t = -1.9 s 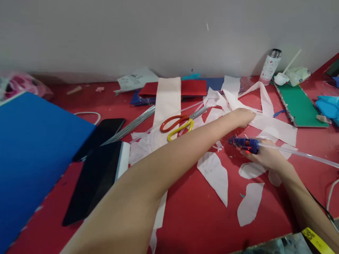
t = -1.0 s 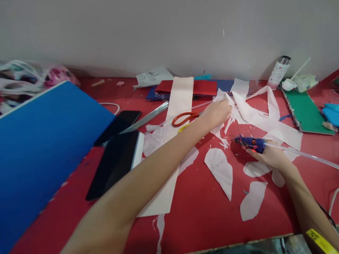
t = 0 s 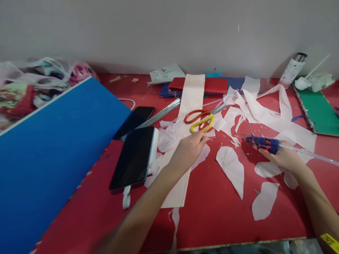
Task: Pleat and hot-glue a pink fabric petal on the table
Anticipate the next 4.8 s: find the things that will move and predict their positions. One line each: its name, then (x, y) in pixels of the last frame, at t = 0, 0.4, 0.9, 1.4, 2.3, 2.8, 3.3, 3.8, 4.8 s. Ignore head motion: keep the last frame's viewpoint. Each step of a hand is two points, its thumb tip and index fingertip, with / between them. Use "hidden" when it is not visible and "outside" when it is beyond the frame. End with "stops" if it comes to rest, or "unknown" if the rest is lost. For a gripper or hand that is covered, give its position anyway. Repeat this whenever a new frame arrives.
left hand: (206, 139)/(205, 142) (210, 143)/(206, 146) (208, 143)/(208, 146) (208, 142)/(208, 146) (229, 181)/(228, 171) (231, 177)/(228, 179) (229, 163)/(229, 168) (225, 161)/(227, 162) (226, 158)/(221, 161)

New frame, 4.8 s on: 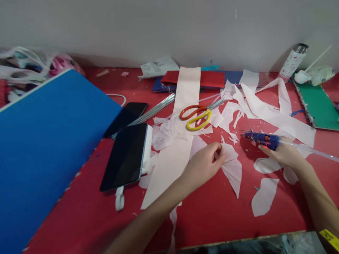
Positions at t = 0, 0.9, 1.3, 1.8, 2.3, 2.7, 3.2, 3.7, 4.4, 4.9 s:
left hand: (225, 155)/(219, 158) (226, 161)/(216, 170) (226, 161)/(219, 168) (228, 162)/(221, 169) (231, 166)/(226, 167) (230, 165)/(224, 168) (228, 164)/(226, 165) (230, 163)/(223, 166) (221, 154)/(221, 148) (227, 162)/(227, 164)

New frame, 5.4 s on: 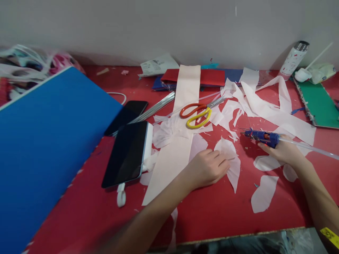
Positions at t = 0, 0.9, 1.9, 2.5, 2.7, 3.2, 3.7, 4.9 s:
left hand: (229, 164)/(222, 168) (230, 162)/(226, 158) (230, 166)/(233, 154) (232, 163)/(230, 160) (232, 164)/(231, 159) (231, 164)/(232, 156) (230, 164)/(233, 154) (231, 164)/(233, 158)

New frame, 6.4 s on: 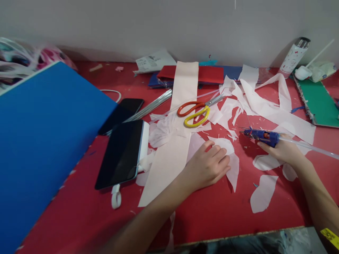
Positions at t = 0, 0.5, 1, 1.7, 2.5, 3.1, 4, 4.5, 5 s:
left hand: (231, 164)/(225, 161) (231, 163)/(223, 162) (230, 164)/(222, 162) (230, 163)/(220, 163) (229, 163)/(219, 161) (229, 164)/(219, 162) (204, 138)/(206, 139) (203, 139)/(202, 141) (209, 141)/(207, 147)

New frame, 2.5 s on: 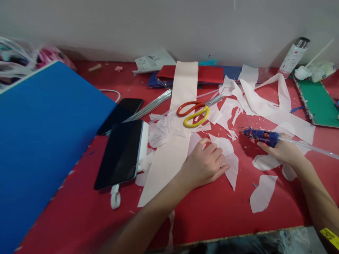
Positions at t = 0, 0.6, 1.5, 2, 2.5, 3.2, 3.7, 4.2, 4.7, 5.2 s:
left hand: (229, 162)/(219, 161) (229, 163)/(219, 162) (204, 138)/(205, 139) (202, 139)/(202, 141) (209, 141)/(207, 147) (221, 156)/(221, 160) (217, 156)/(220, 159) (222, 158)/(223, 160) (219, 157)/(224, 161) (219, 159)/(224, 161)

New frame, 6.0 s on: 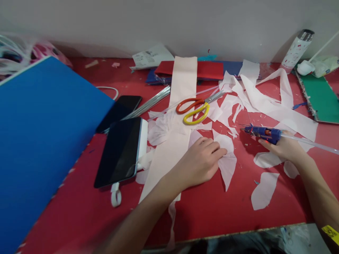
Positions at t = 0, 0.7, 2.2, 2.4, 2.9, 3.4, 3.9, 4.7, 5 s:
blue hot glue gun: (266, 133) (266, 133) (266, 133) (266, 133) (263, 142) (251, 153) (249, 155) stops
left hand: (216, 157)/(223, 156) (218, 162)/(236, 159) (213, 152)/(220, 158) (213, 152)/(220, 158) (207, 144)/(219, 146) stops
right hand: (261, 139)/(263, 140) (261, 139)/(262, 139) (260, 140)/(259, 140) (260, 140)/(260, 141) (256, 154)/(257, 151) (244, 167)/(246, 160) (242, 167)/(249, 162) (241, 168)/(245, 160) (241, 168)/(249, 162)

